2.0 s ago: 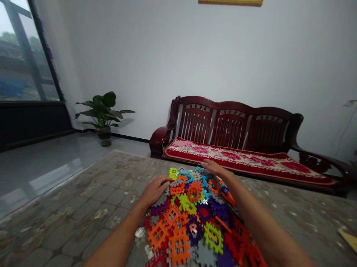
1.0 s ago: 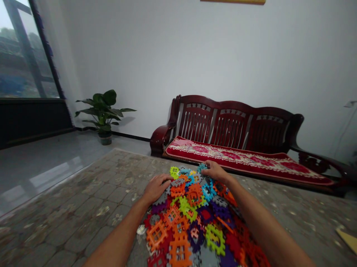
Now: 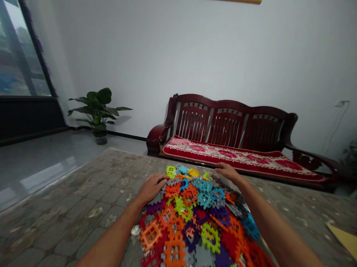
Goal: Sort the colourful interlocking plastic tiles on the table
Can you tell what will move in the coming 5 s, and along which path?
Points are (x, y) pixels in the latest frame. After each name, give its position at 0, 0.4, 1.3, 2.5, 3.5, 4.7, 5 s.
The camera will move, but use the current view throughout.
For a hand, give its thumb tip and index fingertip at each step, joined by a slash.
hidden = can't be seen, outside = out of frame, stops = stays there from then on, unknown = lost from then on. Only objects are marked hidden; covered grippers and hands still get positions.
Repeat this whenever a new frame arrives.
pile of colourful plastic tiles: (194, 217) (193, 217) (194, 219) (196, 223) (195, 218) (204, 232) (204, 231)
left hand: (166, 180)/(169, 180) (165, 180)/(169, 180) (165, 181)/(169, 180) (169, 167)/(166, 167) (183, 174)/(179, 167) (198, 229)/(205, 193) (193, 216)/(202, 195)
right hand: (214, 169)/(213, 167) (204, 179)/(205, 174) (215, 181)/(213, 174) (209, 204)/(208, 191) (209, 203)/(208, 192) (213, 228)/(206, 193) (215, 226)/(205, 195)

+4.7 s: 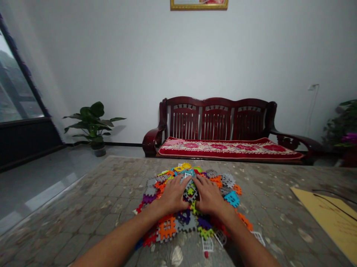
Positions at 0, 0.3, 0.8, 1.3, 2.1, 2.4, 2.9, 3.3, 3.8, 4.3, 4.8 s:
pile of colourful plastic tiles: (190, 204) (189, 203) (188, 202) (190, 203) (189, 195) (189, 193) (192, 202) (191, 202) (191, 202) (185, 202) (187, 203)
left hand: (187, 205)/(191, 178) (182, 196)/(189, 180) (175, 182)/(177, 170) (177, 180)/(178, 166) (181, 229)/(187, 211) (184, 209)/(186, 208) (175, 176)/(176, 170) (150, 175)/(149, 173) (159, 176)/(162, 174) stops
right hand: (198, 202)/(192, 178) (200, 201)/(192, 179) (209, 188)/(201, 175) (212, 176)/(210, 167) (197, 230)/(190, 209) (200, 208)/(190, 202) (221, 177)/(219, 171) (232, 173)/(233, 172) (225, 174)/(227, 172) (204, 176)/(200, 170) (230, 177)/(227, 176)

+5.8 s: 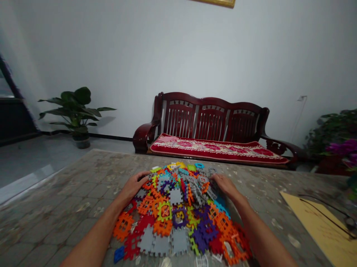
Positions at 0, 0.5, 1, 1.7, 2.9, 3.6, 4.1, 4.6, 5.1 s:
pile of colourful plastic tiles: (178, 208) (178, 209) (178, 209) (174, 208) (170, 210) (170, 209) (174, 210) (174, 207) (175, 206)
right hand: (214, 174)/(210, 178) (208, 171)/(205, 172) (199, 177)/(195, 180) (193, 203)/(188, 187) (189, 185)/(189, 171) (194, 191)/(190, 179) (198, 170)/(197, 164) outside/(196, 208) (209, 237)/(195, 214)

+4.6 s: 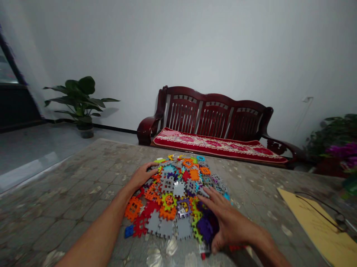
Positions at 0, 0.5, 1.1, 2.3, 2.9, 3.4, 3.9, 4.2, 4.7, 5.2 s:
right hand: (212, 252)/(199, 197) (210, 223)/(198, 202) (211, 182)/(212, 167) (222, 193)/(217, 186) (221, 191)/(219, 173) (217, 196)/(214, 180) (224, 192)/(214, 181) (224, 181)/(220, 178) (224, 175)/(221, 168) (219, 192)/(216, 181)

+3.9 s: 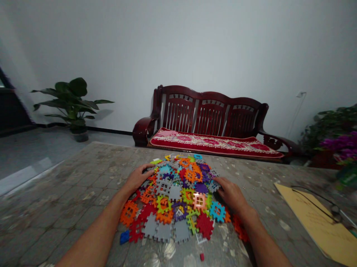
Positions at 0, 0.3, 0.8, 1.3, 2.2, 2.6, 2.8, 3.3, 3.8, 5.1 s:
orange plastic tile: hidden hidden hidden hidden hidden hidden hidden hidden (207, 174) (207, 185)
light blue plastic tile: (218, 211) (218, 211) (218, 211) (218, 211) (218, 211) (216, 210) (215, 210) (219, 206) (202, 172) (202, 172)
right hand: (222, 190)/(212, 180) (222, 179)/(218, 177) (221, 174)/(219, 166) (217, 190)/(214, 180) (214, 181)/(210, 173) (219, 217)/(216, 201) (220, 219)/(215, 201) (224, 211)/(224, 205) (213, 176)/(211, 167) (210, 189)/(209, 180)

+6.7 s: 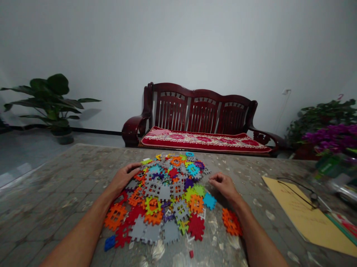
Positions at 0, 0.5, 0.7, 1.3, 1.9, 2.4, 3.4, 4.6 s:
orange window tile: (196, 204) (195, 203) (195, 203) (196, 204) (222, 190) (219, 189) (222, 175) (222, 175)
right hand: (209, 181)/(210, 181) (201, 210)/(198, 195) (201, 205)/(199, 197) (200, 206)/(198, 198) (221, 186)/(216, 181) (217, 195)/(220, 187) (223, 176)/(225, 169) (223, 179)/(225, 169)

